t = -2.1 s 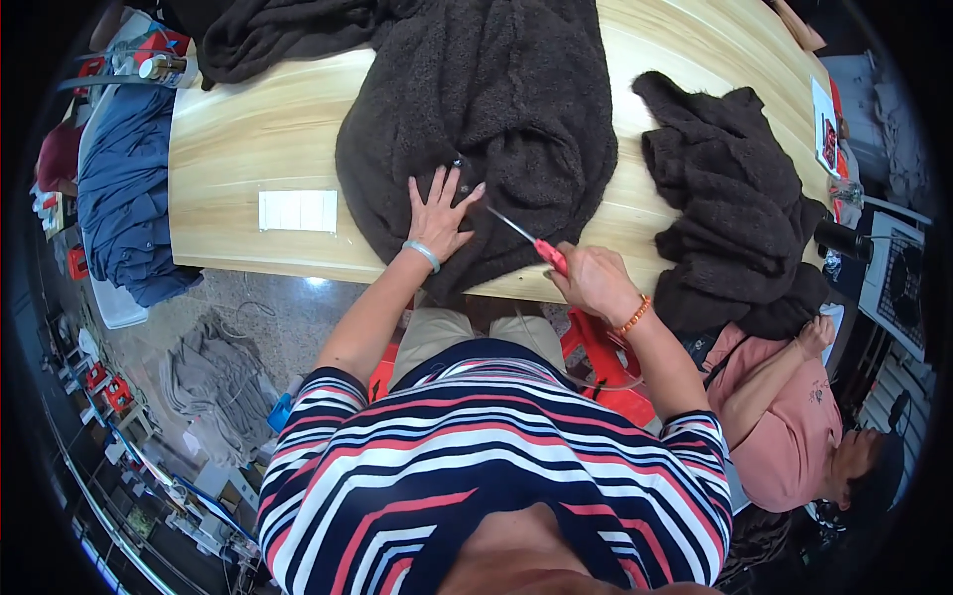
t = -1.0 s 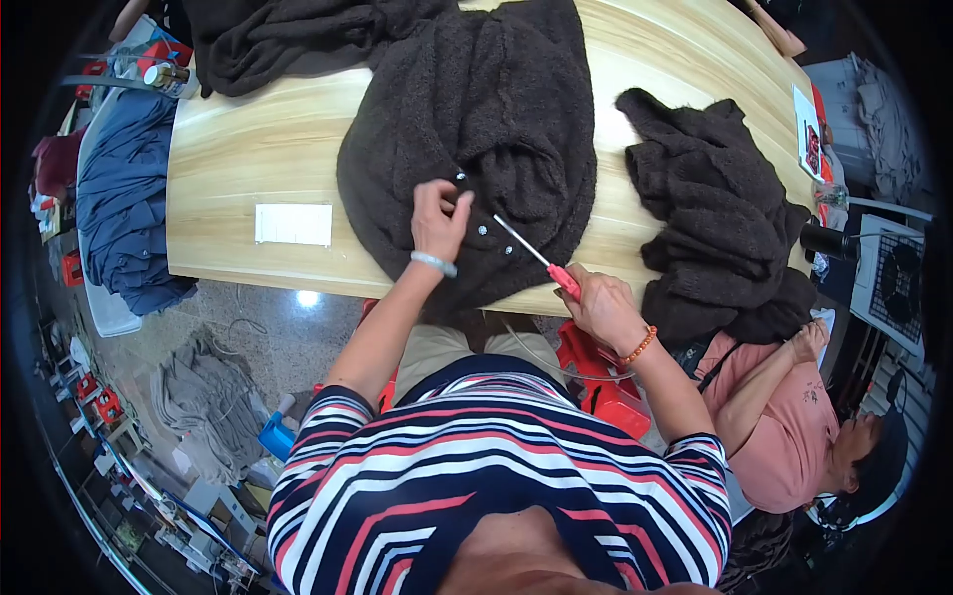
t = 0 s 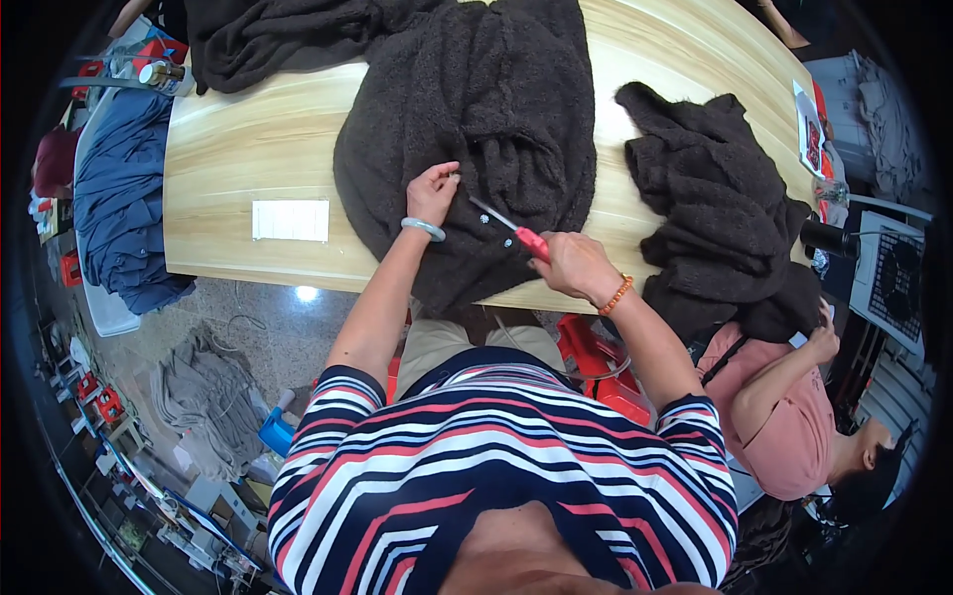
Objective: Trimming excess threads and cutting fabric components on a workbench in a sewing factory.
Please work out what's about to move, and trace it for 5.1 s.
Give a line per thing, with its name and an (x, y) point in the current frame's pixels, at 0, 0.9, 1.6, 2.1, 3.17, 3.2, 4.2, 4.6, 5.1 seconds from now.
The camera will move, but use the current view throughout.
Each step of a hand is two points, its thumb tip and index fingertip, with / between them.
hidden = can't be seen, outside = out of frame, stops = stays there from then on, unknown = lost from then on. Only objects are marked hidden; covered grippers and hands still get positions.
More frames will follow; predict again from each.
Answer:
red-handled trimming tool with cord: (530, 242) (517, 237) (642, 307) (632, 286) (288, 189) (280, 190) (156, 210) (183, 161) (289, 148)
dark brown fuzzy cardigan: (468, 149) (465, 130) (546, 97) (722, 193) (624, 55) stops
left hand: (461, 181)/(460, 165) (485, 237)/(483, 205) (675, 126)/(664, 95) (692, 272)/(705, 234) (249, 288)/(255, 284) (247, 289)/(253, 284) (120, 282)/(126, 274) (134, 297)/(140, 288) (143, 301)/(149, 294)
right hand: (537, 261)/(549, 252) (530, 264)/(543, 258) (633, 315)/(637, 311) (618, 293)/(622, 294) (278, 217)/(309, 218) (271, 217)/(300, 218) (154, 229)/(167, 232) (178, 188)/(193, 184) (272, 173)/(288, 168)

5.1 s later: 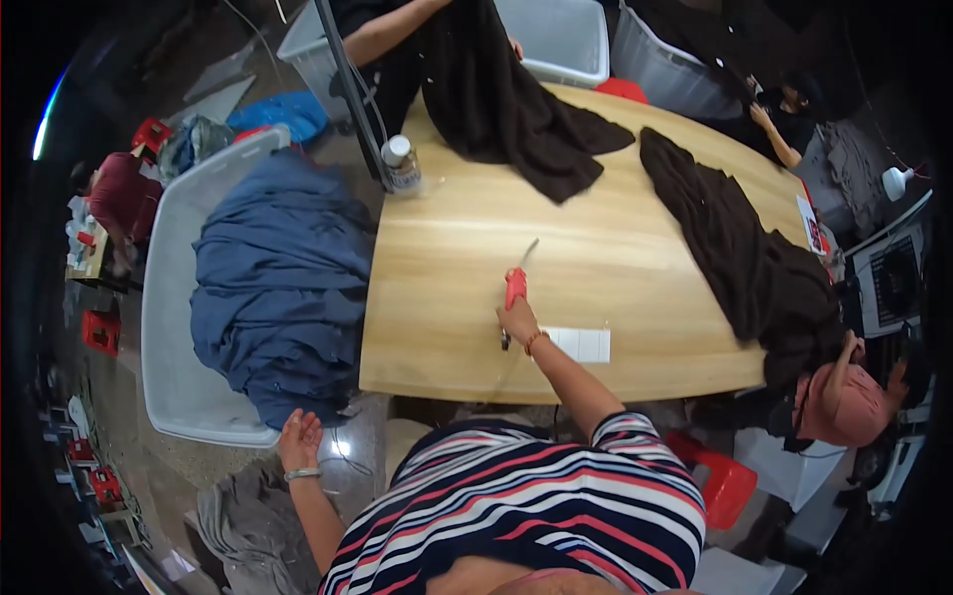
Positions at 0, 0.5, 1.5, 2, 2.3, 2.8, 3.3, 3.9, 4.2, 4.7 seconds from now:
red-handled trimming tool with cord: (515, 286) (521, 286) (523, 294) (553, 288) (499, 259) (374, 175) (305, 125) (284, 162) (282, 162) (249, 149)
bundle of blue garments: (283, 283) (283, 283) (283, 283) (283, 283) (283, 283) (283, 283) (267, 259) (285, 260) (279, 251) (249, 229)
left hand: (293, 415)/(297, 410) (272, 385)/(274, 382) (270, 377)/(269, 380) (247, 406)/(246, 414) (237, 404)/(236, 406) (201, 266)/(215, 267) (216, 256)/(238, 258) (215, 246)/(250, 250) (219, 241)/(255, 245) (237, 262)/(262, 253)
right hand: (496, 307)/(508, 305) (504, 313)/(521, 302) (510, 320)/(525, 309) (537, 307)/(547, 303) (496, 279)/(502, 285) (364, 203)/(366, 206) (299, 145)/(304, 140) (280, 174)/(299, 178) (275, 177)/(292, 186) (243, 196)/(251, 181)

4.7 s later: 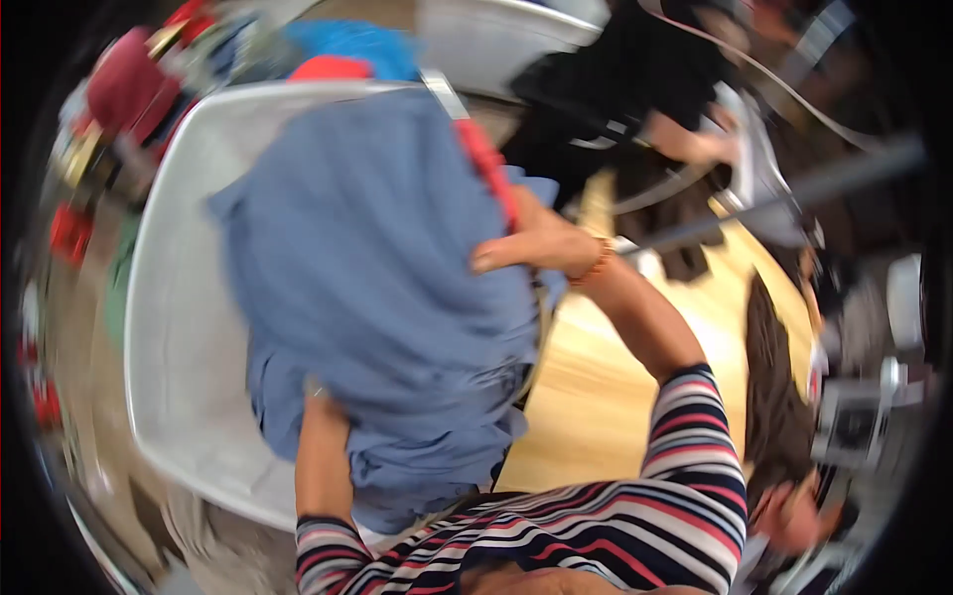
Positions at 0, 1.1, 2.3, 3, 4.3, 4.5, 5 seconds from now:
red-handled trimming tool with cord: (485, 167) (781, 417) (731, 476) (695, 490) stops
bundle of blue garments: (380, 260) (761, 398) (740, 410) (757, 433) stops
right hand: (467, 268)/(454, 218) (782, 413)/(768, 395) (717, 477)/(711, 473) (692, 505)/(701, 500) (696, 496)/(699, 484) (700, 491)/(703, 480) (695, 495)/(698, 488)

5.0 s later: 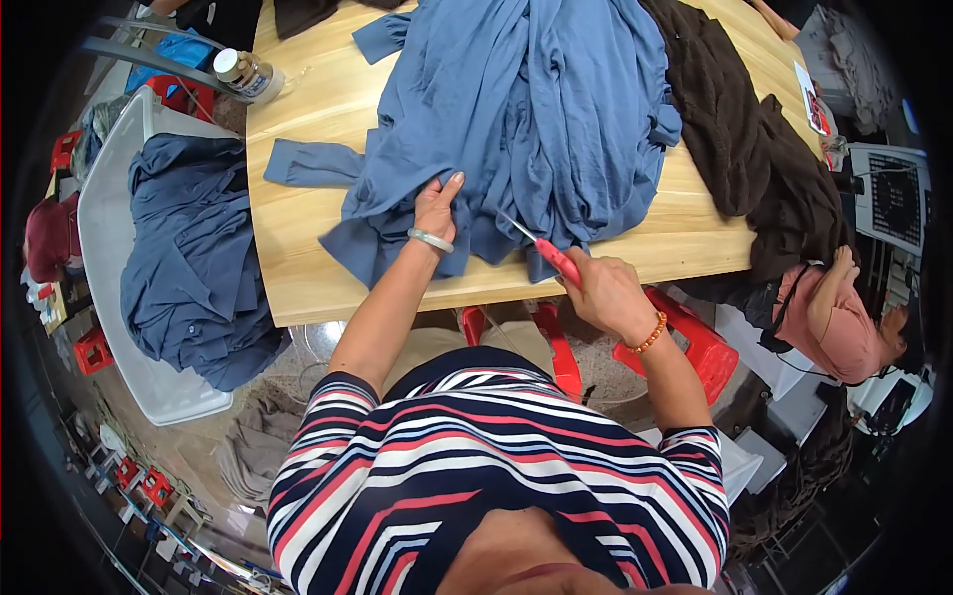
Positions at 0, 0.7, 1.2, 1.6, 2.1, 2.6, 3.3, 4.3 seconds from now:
red-handled trimming tool with cord: (555, 259) (595, 248) (520, 208) (556, 151) (608, 170) (613, 175) (653, 257) (638, 261)
blue cardigan: (432, 141) (352, 87) (362, 101) (370, 102) (383, 74) stops
blue cardigan: hidden hidden (489, 149) (544, 166) (544, 166) (544, 166) (527, 180) (491, 179)
left hand: (462, 175)/(461, 168) (226, 88)/(217, 90) (505, 253)/(501, 233) (469, 178)/(441, 136) (510, 205)/(508, 188) (474, 173)/(467, 150) (454, 269)/(461, 259) (383, 154)/(375, 147)
right hand: (563, 282)/(569, 267) (593, 267)/(594, 245) (523, 222)/(522, 202) (547, 169)/(549, 155) (599, 182)/(599, 166) (605, 190)/(607, 169) (645, 269)/(646, 245) (640, 276)/(634, 246)

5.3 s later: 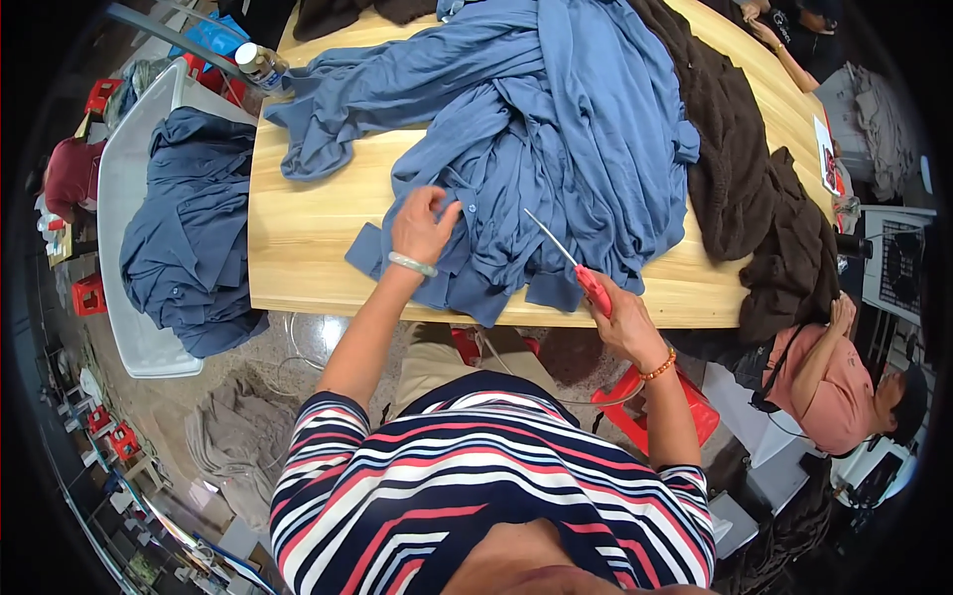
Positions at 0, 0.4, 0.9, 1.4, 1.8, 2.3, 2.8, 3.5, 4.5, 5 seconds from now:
red-handled trimming tool with cord: (593, 287) (575, 279) (532, 252) (499, 259) (534, 258) (516, 305) (565, 268) (577, 293) (582, 306) (633, 227)
blue cardigan: (462, 171) (444, 172) (441, 179) (441, 178) (443, 181) (431, 174) (373, 110) (410, 82) stops
blue cardigan: hidden hidden hidden hidden hidden hidden (490, 212) (485, 218) (505, 218) (532, 213)
left hand: (451, 202)/(431, 186) (381, 190)/(396, 188) (429, 189)/(428, 190) (431, 192)/(432, 197) (473, 222)/(453, 214) (464, 227)/(456, 212) (304, 91)/(301, 86) (450, 240)/(440, 229) (535, 288)/(536, 275) (528, 246)/(520, 221)
right hand: (591, 302)/(588, 271) (574, 292)/(567, 262) (538, 269)/(537, 246) (510, 273)/(510, 250) (540, 276)/(543, 256) (531, 315)/(535, 300) (561, 286)/(562, 266) (576, 310)/(575, 284) (581, 325)/(588, 301) (618, 253)/(626, 226)

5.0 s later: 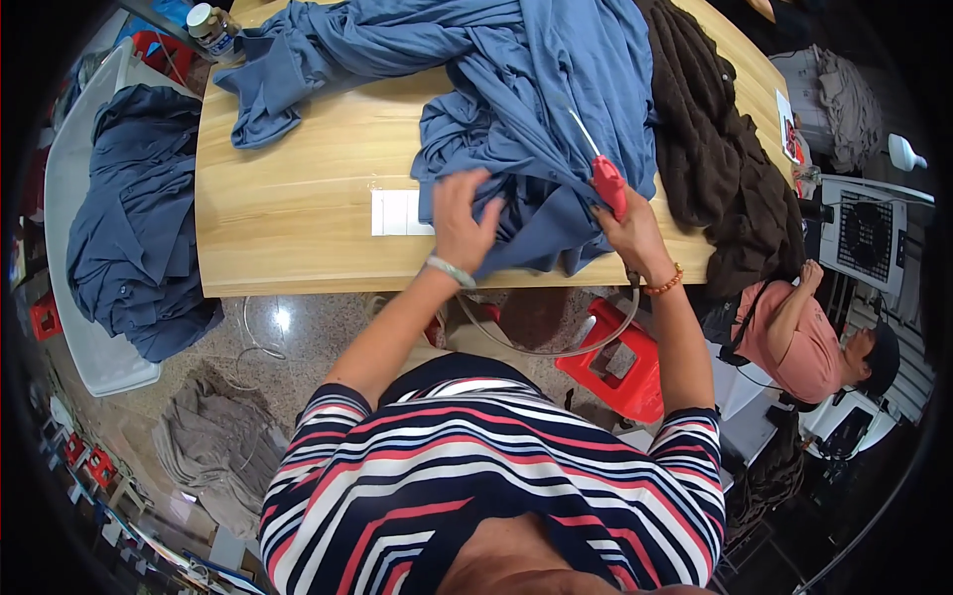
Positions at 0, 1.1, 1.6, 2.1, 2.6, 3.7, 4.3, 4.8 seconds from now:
red-handled trimming tool with cord: (609, 184) (532, 300) (550, 282) (580, 268) (597, 259) (529, 235) (539, 249) (520, 268)
blue cardigan: (506, 171) (489, 172) (473, 180) (481, 176) (355, 83) (357, 70) stops
left hand: (502, 205)/(493, 179) (465, 217)/(455, 213) (463, 216)/(459, 210) (463, 215)/(463, 203) (245, 59)/(232, 48) (437, 181)/(442, 163) (449, 224)/(458, 205) (449, 211)/(467, 190)
right hand: (595, 211)/(601, 184) (545, 315)/(554, 305) (555, 306)/(562, 294) (581, 289)/(582, 269) (590, 272)/(595, 258) (530, 251)/(531, 235) (538, 263)/(543, 249) (517, 287)/(527, 273)

